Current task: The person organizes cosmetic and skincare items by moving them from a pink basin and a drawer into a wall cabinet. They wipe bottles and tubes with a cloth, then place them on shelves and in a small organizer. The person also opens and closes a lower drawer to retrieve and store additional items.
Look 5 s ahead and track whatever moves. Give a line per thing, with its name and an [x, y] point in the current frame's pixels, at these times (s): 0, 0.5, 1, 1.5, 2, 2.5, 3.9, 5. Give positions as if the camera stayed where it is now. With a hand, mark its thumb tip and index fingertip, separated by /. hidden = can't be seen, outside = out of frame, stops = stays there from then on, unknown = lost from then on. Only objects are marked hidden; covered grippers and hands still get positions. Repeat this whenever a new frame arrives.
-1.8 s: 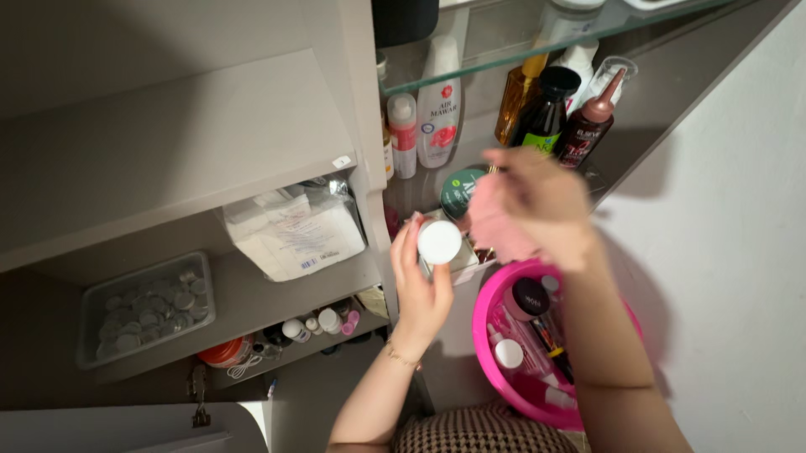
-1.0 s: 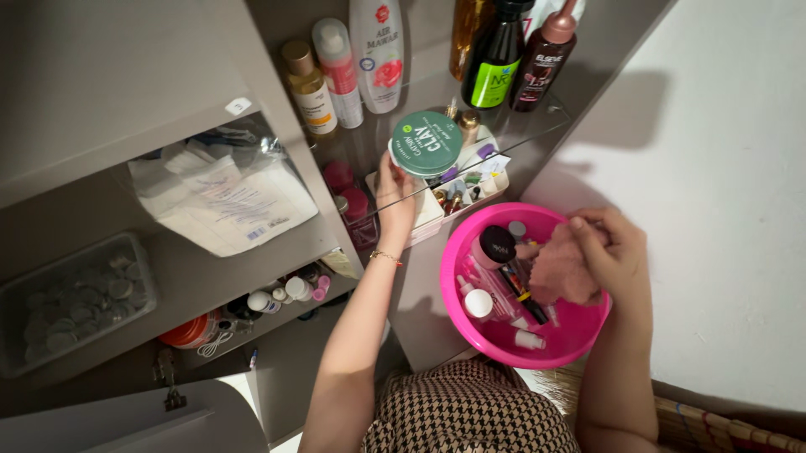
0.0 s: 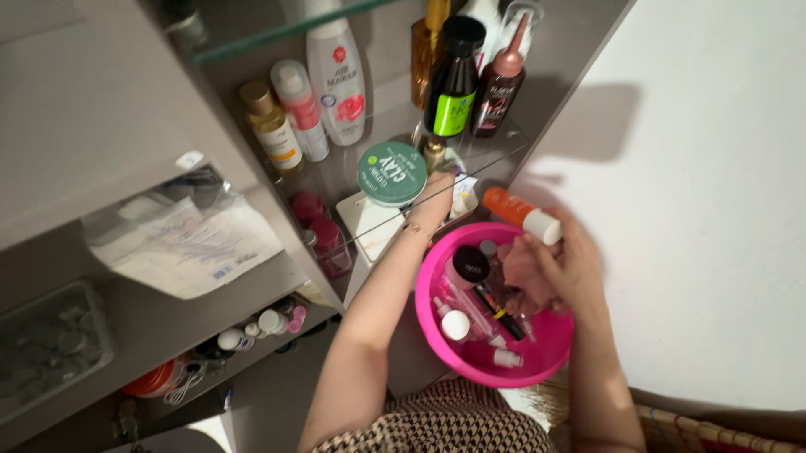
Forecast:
pink cloth: [529, 274] [531, 274] [515, 244] [489, 215] [491, 214] [479, 212] [462, 177] [340, 175]
orange bottle with white cap: [520, 215] [516, 222] [493, 178] [470, 166] [464, 165] hidden hidden [446, 175]
round green clay tin: [392, 174] [392, 174] [392, 174] [392, 174] [392, 174] [392, 174] [384, 173] [358, 311]
left hand: [448, 180]/[450, 178] [448, 179]/[451, 180] [443, 183]/[446, 173] [439, 191]/[444, 181] [438, 170]/[441, 161] [441, 172]/[441, 163] [400, 214]/[402, 168] [358, 344]/[356, 341]
right hand: [528, 239]/[546, 210] [528, 239]/[541, 215] [501, 199]/[513, 173] [470, 171]/[477, 145] [475, 168]/[464, 152] [458, 164]/[450, 156] [486, 172]/[507, 134] [348, 208]/[337, 183]

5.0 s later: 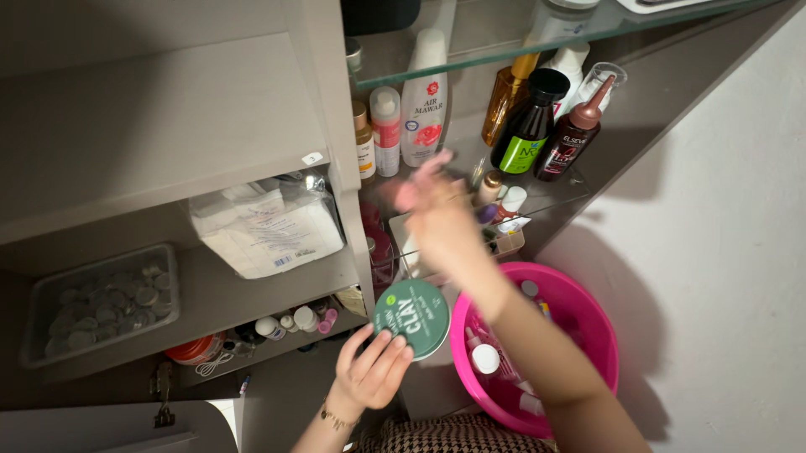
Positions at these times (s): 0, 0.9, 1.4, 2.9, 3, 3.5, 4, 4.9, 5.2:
pink cloth: [413, 186] [407, 221] [536, 215] [583, 319] [564, 339] [501, 259] [495, 256] [581, 359] [573, 359]
round green clay tin: [412, 318] [426, 266] [448, 187] [419, 323] [421, 323] [420, 322] [425, 327] stops
jar with black lid: [513, 295] [513, 295] [513, 295] [505, 297] [508, 292] [417, 237] [405, 219] stops
left hand: [406, 350]/[407, 346] [422, 297]/[424, 293] [445, 226]/[458, 193] [411, 359]/[421, 343] [411, 358]/[420, 343] [412, 348]/[412, 338] [421, 285]/[425, 261] [430, 268]/[424, 270] [440, 269]/[432, 263]
right hand: [415, 218]/[408, 193] [410, 263]/[398, 235] [557, 232]/[547, 214] [505, 324]/[508, 276] [506, 322]/[509, 273] [427, 258]/[418, 216] [411, 240]/[404, 197] [570, 351]/[565, 315] [568, 347]/[566, 319]

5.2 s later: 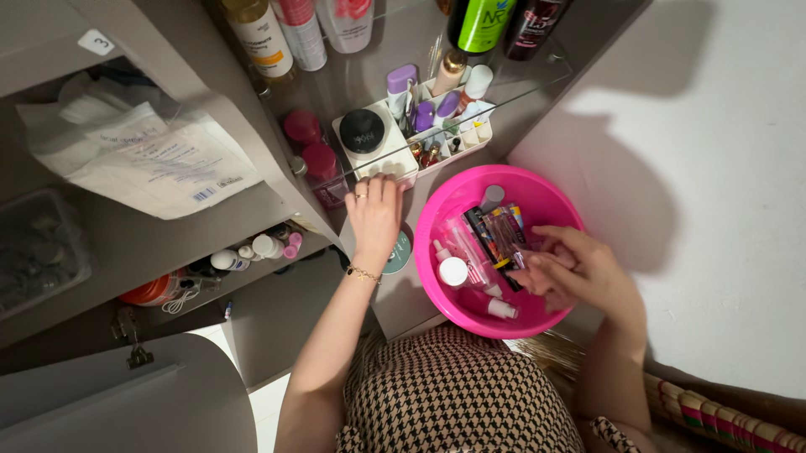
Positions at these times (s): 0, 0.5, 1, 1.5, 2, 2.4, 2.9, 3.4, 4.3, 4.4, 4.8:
pink cloth: [544, 273] [511, 264] [508, 259] [542, 190] [560, 253] [564, 230] [539, 245] [525, 252] [523, 257] stops
white tube with yellow mark: [477, 113] [477, 113] [481, 106] [500, 242] [503, 233] [524, 258] [491, 109] stops
left hand: [402, 187]/[392, 180] [453, 105]/[454, 92] [477, 113]/[475, 97] [517, 247]/[511, 230] [500, 253]/[484, 241] [520, 278]/[510, 259] [486, 121]/[496, 96] [476, 122]/[479, 112] [484, 111]/[479, 91] [478, 116]/[479, 95] [497, 107]/[499, 100]
right hand: [539, 261]/[539, 231] [520, 255]/[518, 243] [517, 257]/[515, 243] [518, 256]/[529, 236] [625, 207]/[594, 198] [577, 203]/[555, 222] [603, 201]/[573, 211] [561, 198]/[543, 206] [529, 203]/[541, 177] [530, 203]/[541, 177] [529, 203]/[535, 180]

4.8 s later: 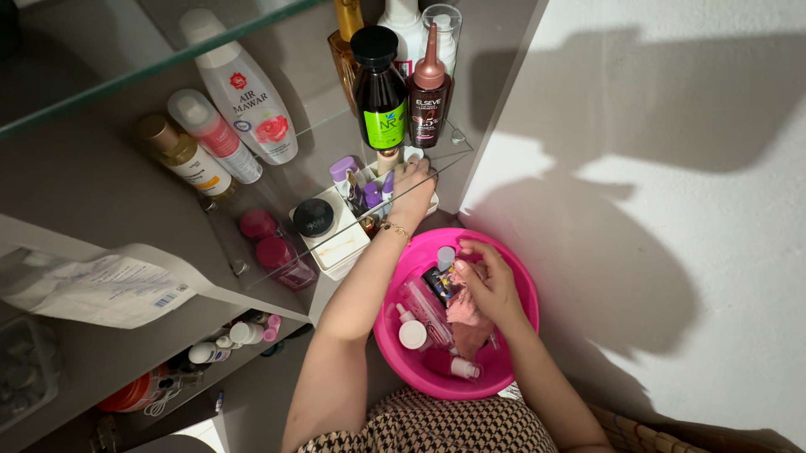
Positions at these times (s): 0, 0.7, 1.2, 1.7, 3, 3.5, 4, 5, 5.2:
pink cloth: [469, 321] [496, 306] [482, 328] [485, 326] [495, 320] [489, 316] [483, 316] [472, 333] [453, 324]
small white tube: [428, 175] [480, 338] [434, 177] hidden hidden hidden hidden hidden hidden
small grey bottle: [446, 258] [446, 258] [446, 258] [446, 258] [446, 258] [446, 258] [446, 258] [358, 255] [333, 281]
left hand: [427, 182]/[427, 176] [466, 355]/[475, 339] [433, 176]/[433, 168] [403, 181]/[406, 172] [426, 300]/[432, 282] [388, 204]/[390, 194] [423, 252]/[428, 239] [360, 269]/[353, 243] [337, 294]/[327, 268]
right hand: [461, 266]/[464, 245] [465, 301]/[472, 300] [490, 278]/[479, 288] [488, 280]/[477, 286] [546, 255]/[526, 270] [523, 267]/[504, 275] [513, 269]/[498, 278] [465, 286]/[457, 276] [420, 284]/[419, 277]

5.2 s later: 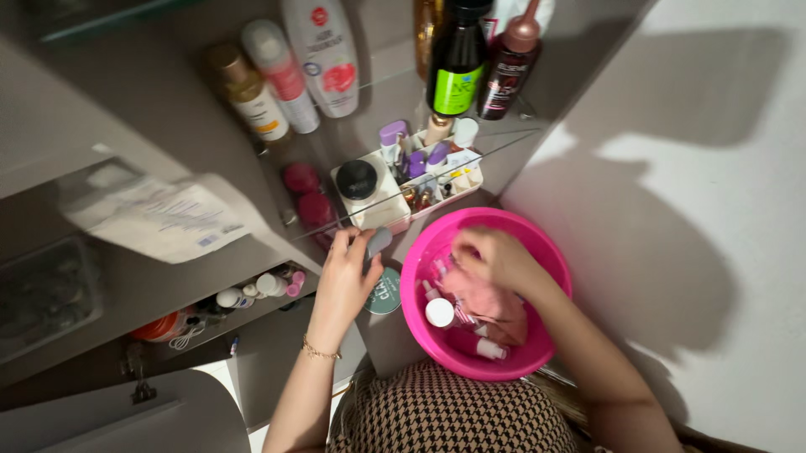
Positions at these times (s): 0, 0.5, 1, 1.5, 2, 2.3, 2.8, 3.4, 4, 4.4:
pink cloth: [491, 302] [468, 297] stops
small grey bottle: [377, 244] [371, 268] [380, 267] [375, 262] [385, 165] [343, 171] [352, 257] [350, 249] hidden hidden
left hand: [379, 257]/[372, 229] [375, 285]/[368, 257] [385, 283]/[379, 256] [379, 273]/[367, 245] [401, 180]/[375, 142] [363, 185]/[336, 151] [360, 265]/[347, 245] [363, 260]/[342, 242] [358, 269]/[356, 246] [369, 258]/[358, 246]
right hand: [460, 258]/[459, 250] [444, 179]/[431, 163] [437, 191]/[430, 181] [435, 196]/[432, 175] [424, 197]/[423, 181] [435, 197]/[434, 177] [436, 194]/[438, 178] [434, 194]/[433, 176] [429, 196]/[424, 173] [422, 204]/[417, 185]

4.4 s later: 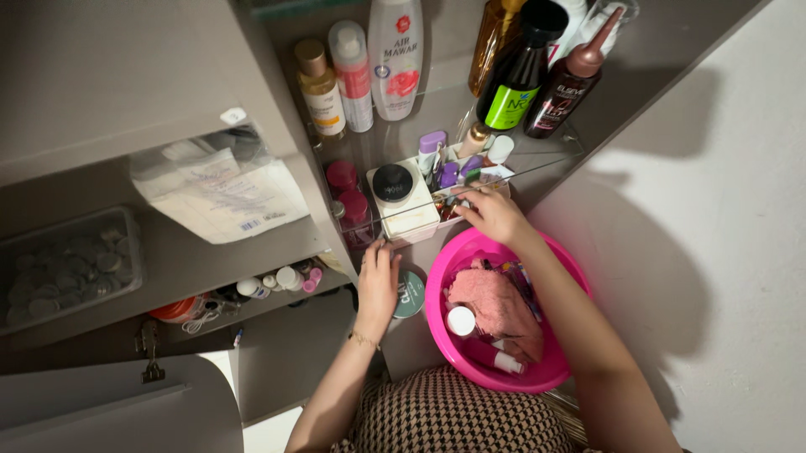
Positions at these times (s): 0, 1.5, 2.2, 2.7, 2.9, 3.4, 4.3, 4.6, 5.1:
pink cloth: [495, 308] [506, 334] [483, 331] [478, 332] [473, 333] [481, 321] [669, 340] [642, 343] [629, 331]
small grey bottle: hidden [500, 325] [430, 188] [413, 260] [498, 223] [621, 102] [607, 113] stops
left hand: [398, 256]/[390, 243] [488, 350]/[492, 326] [442, 201]/[416, 163] [423, 268]/[405, 253] [506, 243]/[492, 213] [603, 131]/[625, 101] [502, 275]/[509, 269] [497, 294]/[522, 271] [513, 274]/[525, 265]
right hand: [456, 209]/[454, 190] [514, 281]/[500, 268] [491, 304]/[483, 296] [482, 311]/[474, 302] [477, 314]/[472, 303] [486, 312]/[481, 302] [726, 352]/[702, 326] [694, 353]/[674, 326] [679, 327]/[668, 312]

